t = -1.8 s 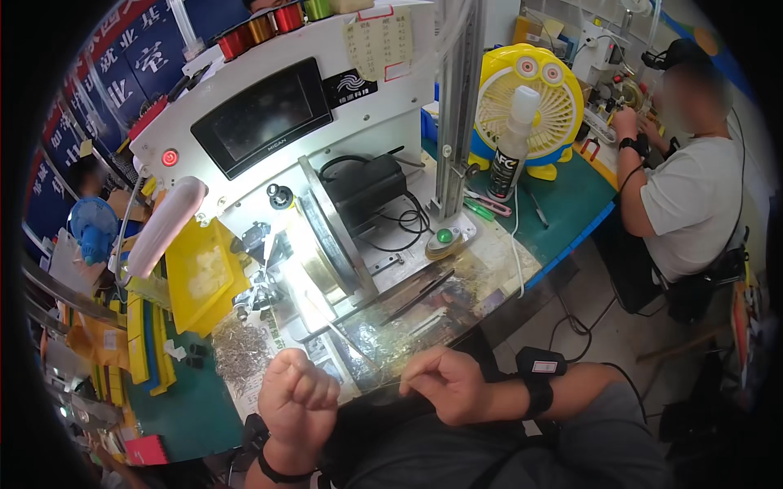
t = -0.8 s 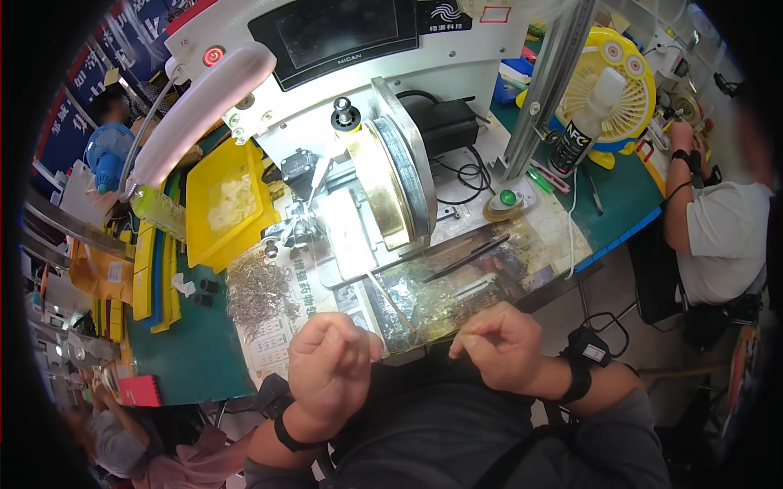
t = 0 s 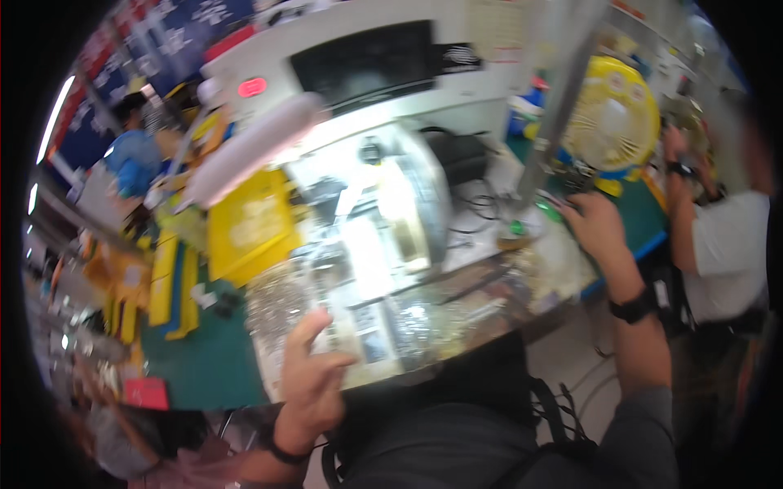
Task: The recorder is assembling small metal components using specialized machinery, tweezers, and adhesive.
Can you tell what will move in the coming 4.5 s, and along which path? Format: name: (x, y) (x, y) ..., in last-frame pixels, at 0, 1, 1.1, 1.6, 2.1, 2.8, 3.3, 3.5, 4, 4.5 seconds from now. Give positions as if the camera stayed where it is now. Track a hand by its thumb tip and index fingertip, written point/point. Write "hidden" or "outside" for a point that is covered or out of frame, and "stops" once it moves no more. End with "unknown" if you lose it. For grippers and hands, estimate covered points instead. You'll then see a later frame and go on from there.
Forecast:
black utility knife: (471, 291) (471, 291) (471, 291) (471, 291) (471, 291) (471, 291) (471, 291) (475, 285) (477, 294) (416, 372)
left hand: (336, 358)/(350, 355) (379, 450)/(377, 452) (317, 385)/(335, 393) (358, 363)/(363, 352) (326, 277)/(319, 277) (314, 311)/(313, 296) (330, 331)/(345, 322) (368, 402)/(382, 393) (378, 423)/(394, 410) (396, 436)/(403, 429)
right hand: (567, 211)/(574, 202) (381, 324)/(363, 324) (390, 406)/(381, 416) (389, 333)/(376, 308) (341, 237)/(340, 243) (376, 334)/(361, 332) (422, 351)/(420, 341) (486, 311)/(486, 303) (481, 304)/(482, 294) (430, 373)/(434, 363)

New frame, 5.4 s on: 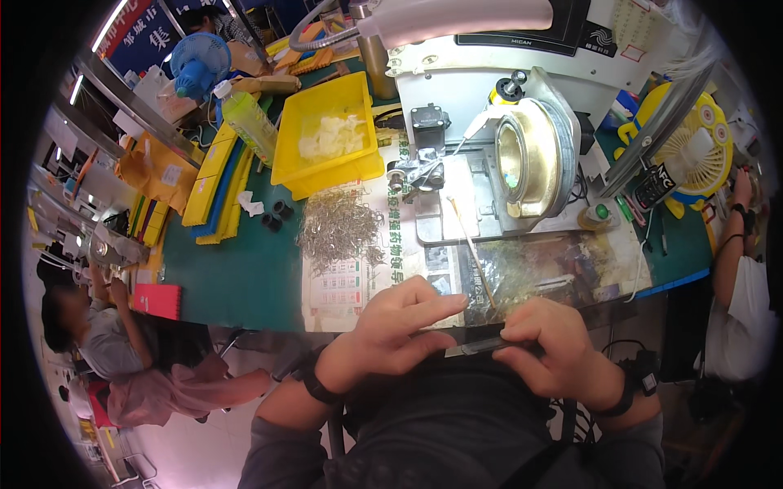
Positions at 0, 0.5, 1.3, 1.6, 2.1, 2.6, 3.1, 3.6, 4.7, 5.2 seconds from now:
black utility knife: (492, 345) (510, 343) (557, 264) (559, 263) (559, 263) (558, 264) (557, 267) (557, 269) (575, 249) (575, 249)
left hand: (450, 342)/(468, 304) (468, 326)/(469, 326) (290, 64)/(301, 66) (303, 60)/(309, 65) (326, 170)/(322, 166) (305, 84)/(297, 95) (323, 194)/(329, 181) (321, 197)/(322, 195) (356, 192)/(352, 172) (365, 184)/(364, 168)
right hand: (495, 357)/(511, 339) (511, 356)/(526, 342) (559, 271)/(570, 264) (559, 267)/(568, 263) (558, 268)/(567, 264) (557, 269)/(566, 265) (557, 273)/(566, 266) (557, 275)/(566, 268) (472, 303)/(474, 243) (457, 193)/(445, 202)

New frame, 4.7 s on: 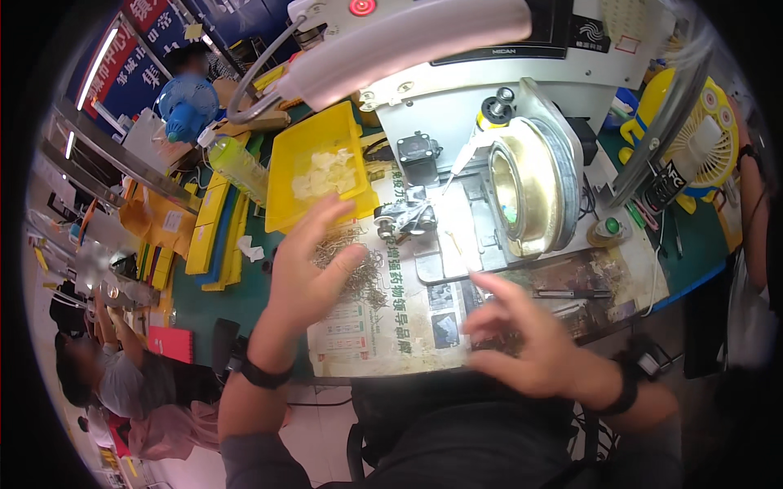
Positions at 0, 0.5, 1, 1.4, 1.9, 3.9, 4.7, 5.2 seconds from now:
thin wooden brush: (460, 253) (460, 253) (460, 253) (460, 253) (460, 253) (460, 253) (534, 288) (502, 285)
left hand: (348, 239)/(343, 217) (357, 230)/(355, 213) (441, 190)/(439, 195) (430, 286)/(440, 279) (431, 276)/(432, 272) (434, 287)/(443, 277) (428, 298)/(439, 292) (428, 295)/(439, 292)
right hand: (477, 345)/(475, 283) (453, 232)/(441, 241) (441, 193)/(431, 204) (486, 309)/(485, 301) (492, 316)/(466, 295) (500, 320)/(494, 304) (516, 295)/(518, 276) (492, 305)/(498, 279)

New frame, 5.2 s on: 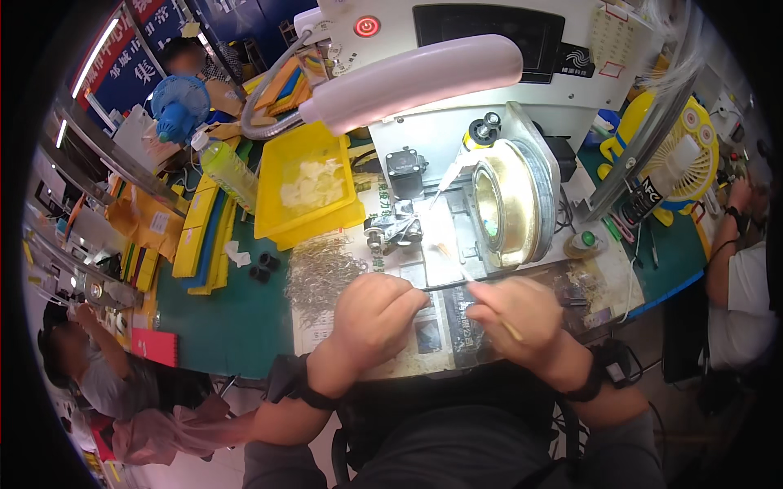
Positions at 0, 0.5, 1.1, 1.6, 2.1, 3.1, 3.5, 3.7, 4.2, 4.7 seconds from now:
thin wooden brush: (482, 293) (447, 289) stops
left hand: (411, 303)/(422, 299) (410, 306)/(422, 301) (398, 312)/(406, 312) (349, 252)/(347, 250) (358, 265)/(347, 250) (310, 234)/(303, 253) (310, 243)/(304, 255) (306, 248)/(304, 257) (287, 247)/(288, 258) (307, 248)/(305, 254)
right hand: (472, 312)/(478, 287) (558, 277)/(576, 227) (561, 264)/(574, 230) (563, 265)/(574, 236) (563, 263)/(574, 237) (551, 256)/(566, 235) (622, 247)/(630, 233) (615, 245)/(623, 230) (617, 256)/(620, 247) (625, 238)/(631, 235)

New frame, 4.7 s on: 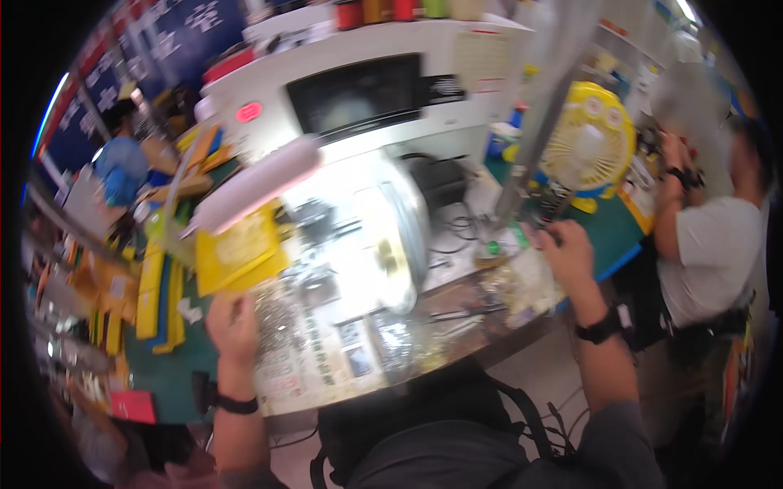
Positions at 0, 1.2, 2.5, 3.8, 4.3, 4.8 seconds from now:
black utility knife: (467, 313) (462, 313) hidden (474, 297) stops
small metal hook: hidden hidden hidden hidden (318, 274) (349, 311)
left hand: (246, 298)/(245, 303) (262, 285)/(270, 263) (299, 310)/(303, 312) (308, 297)/(302, 302) (303, 297)/(289, 308) (346, 320)/(343, 312)
right hand: (546, 235)/(552, 231) (485, 306)/(483, 296) (342, 274)/(336, 305) (338, 304)/(341, 289) (338, 255)/(336, 264) (364, 312)/(360, 315)

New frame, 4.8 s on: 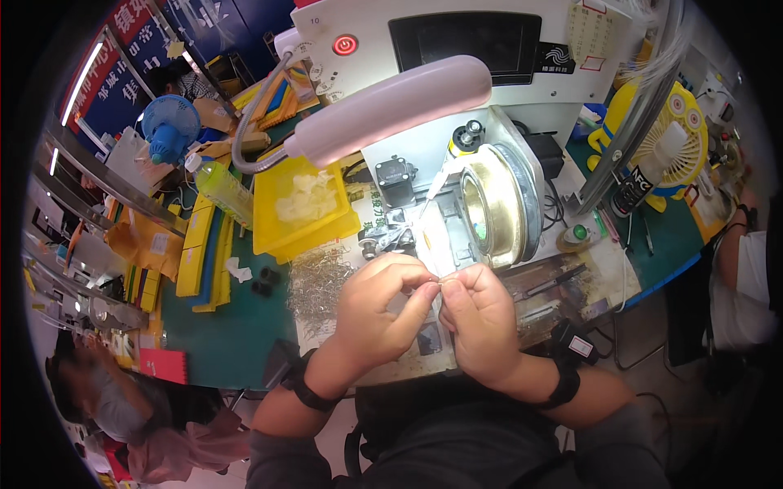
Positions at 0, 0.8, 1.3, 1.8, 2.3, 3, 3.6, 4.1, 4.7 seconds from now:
black utility knife: (551, 282) (551, 282) (551, 282) (551, 282) (551, 282) (551, 282) (554, 281) (567, 262) (528, 262)
translucent glue bottle: (672, 141) (672, 141) (687, 132) (550, 256) (532, 252) (718, 148) (672, 140) hidden hidden
small metal hook: (439, 282) (444, 285) (450, 281) (456, 278) (451, 281) (444, 285) (447, 281) (456, 282) (455, 282)
right hand: (451, 285)/(444, 288) (495, 302)/(492, 276) (680, 135)/(683, 145) (554, 291)/(574, 236) (532, 281)/(554, 229) (722, 143)/(718, 138) (577, 280)/(579, 264) (581, 264)/(576, 253) (522, 288)/(534, 251)

